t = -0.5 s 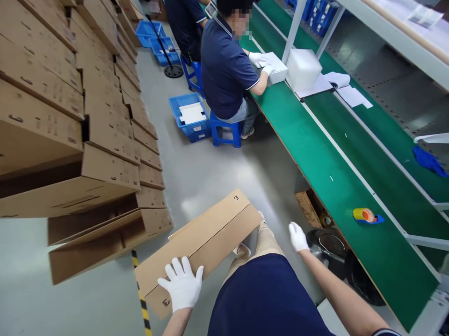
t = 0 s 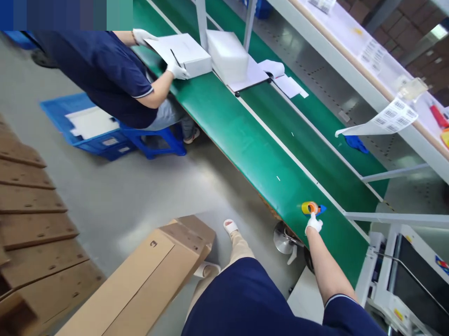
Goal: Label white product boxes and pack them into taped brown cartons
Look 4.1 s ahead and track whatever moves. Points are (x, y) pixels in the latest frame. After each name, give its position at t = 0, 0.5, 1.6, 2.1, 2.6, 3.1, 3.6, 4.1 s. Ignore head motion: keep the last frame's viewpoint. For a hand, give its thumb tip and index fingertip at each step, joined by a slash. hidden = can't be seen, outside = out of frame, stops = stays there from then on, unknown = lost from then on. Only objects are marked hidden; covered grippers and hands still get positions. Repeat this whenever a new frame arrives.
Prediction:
long brown carton: hidden hidden outside outside outside outside outside (117, 305)
blue tape dispenser with yellow tape: (312, 208) (253, 198) hidden outside outside (136, 268) (158, 244) (167, 236)
right hand: (311, 212)/(303, 215) (261, 202)/(257, 202) outside unknown

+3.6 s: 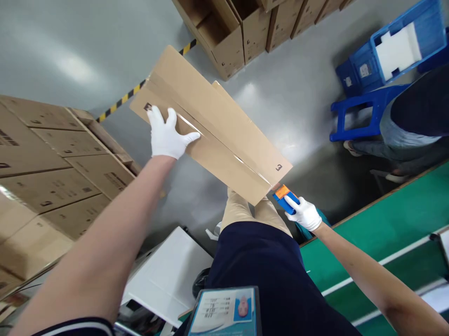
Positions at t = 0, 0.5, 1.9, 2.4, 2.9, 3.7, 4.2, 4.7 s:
long brown carton: (210, 129) (226, 128) (235, 145) (226, 135) (226, 142) (213, 136) (186, 103) (193, 111)
blue tape dispenser with yellow tape: (286, 200) (283, 194) (323, 191) (306, 162) (250, 231) (210, 213) (253, 87) (224, 121)
left hand: (202, 137)/(173, 113) (185, 69)/(159, 53) (273, 187)/(256, 187) (273, 183)/(259, 183) (267, 183)/(254, 182) (218, 140)/(198, 138) (208, 128)/(188, 124) (208, 129)/(189, 124)
right hand: (289, 212)/(288, 199) (285, 199)/(281, 192) (327, 179)/(321, 184) (303, 142)/(308, 154) (238, 235)/(258, 225) (213, 203)/(216, 202) (252, 61)/(257, 79) (218, 107)/(229, 118)

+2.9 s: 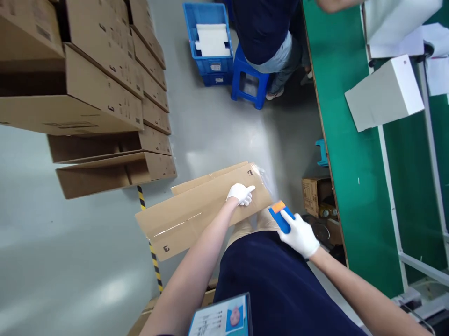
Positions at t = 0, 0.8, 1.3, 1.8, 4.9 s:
long brown carton: (205, 211) (194, 221) (171, 225) (177, 223) (223, 240)
blue tape dispenser with yellow tape: (282, 217) (242, 253) (180, 175) (188, 206) (423, 308)
left hand: (256, 186)/(250, 196) (206, 211)/(199, 225) (196, 213)/(187, 227) (197, 213)/(187, 226) unknown
right hand: (280, 227)/(282, 209) (246, 236)/(248, 233) (164, 169)/(176, 170) (182, 205)/(193, 199) (387, 259)/(374, 247)

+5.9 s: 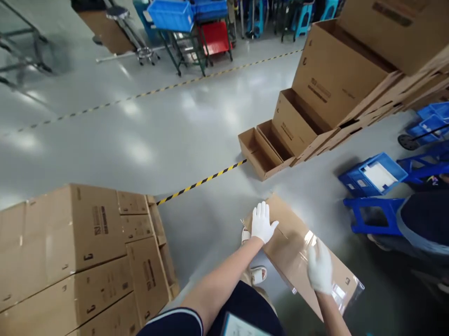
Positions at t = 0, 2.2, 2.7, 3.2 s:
long brown carton: (302, 257) (296, 241) (308, 254) (334, 291)
left hand: (277, 221)/(267, 205) (269, 203)/(261, 200) (328, 256)/(317, 242) (344, 263)/(340, 252)
right hand: (311, 248)/(312, 238) (288, 276)/(279, 275) (303, 288)/(288, 270) (331, 327)/(330, 316)

